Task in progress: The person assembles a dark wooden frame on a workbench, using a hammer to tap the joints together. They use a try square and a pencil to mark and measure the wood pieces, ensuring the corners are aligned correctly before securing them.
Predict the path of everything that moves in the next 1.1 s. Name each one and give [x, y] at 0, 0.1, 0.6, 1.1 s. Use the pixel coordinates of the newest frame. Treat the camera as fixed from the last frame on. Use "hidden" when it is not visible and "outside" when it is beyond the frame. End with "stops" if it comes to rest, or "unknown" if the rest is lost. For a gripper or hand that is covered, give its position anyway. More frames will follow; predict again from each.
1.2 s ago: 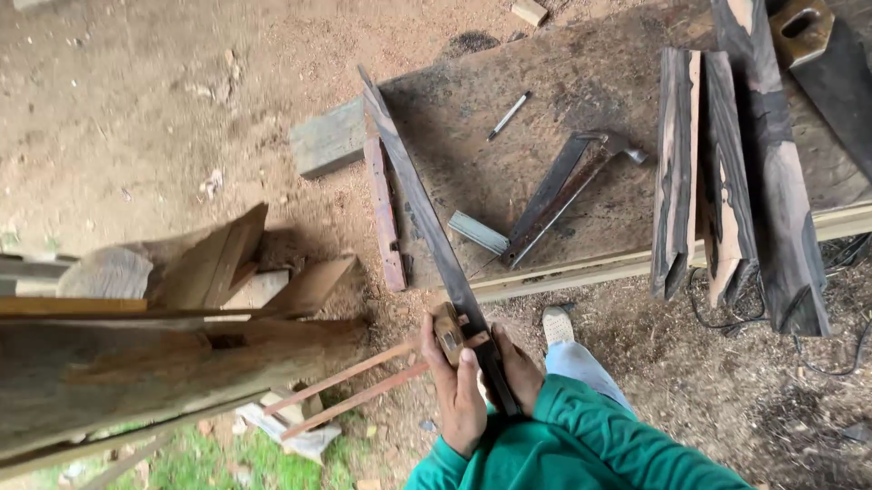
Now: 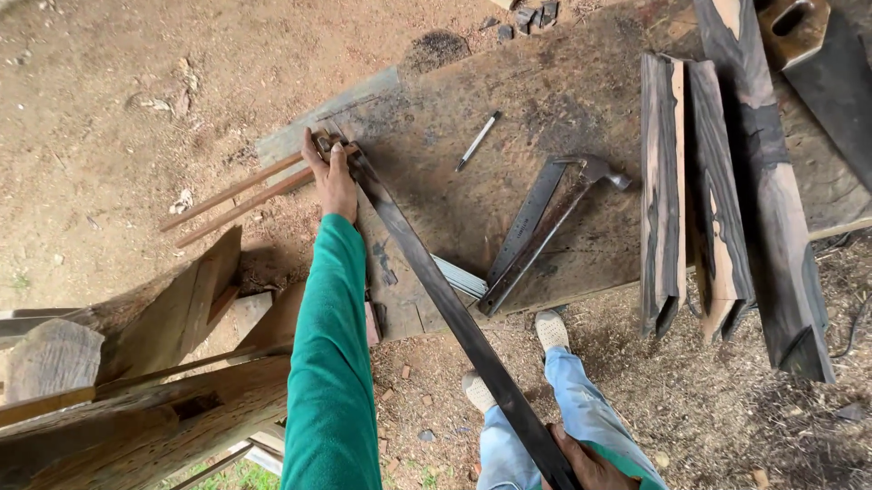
wooden marking gauge with two rods: [270, 184] [272, 185] [280, 198] [278, 186]

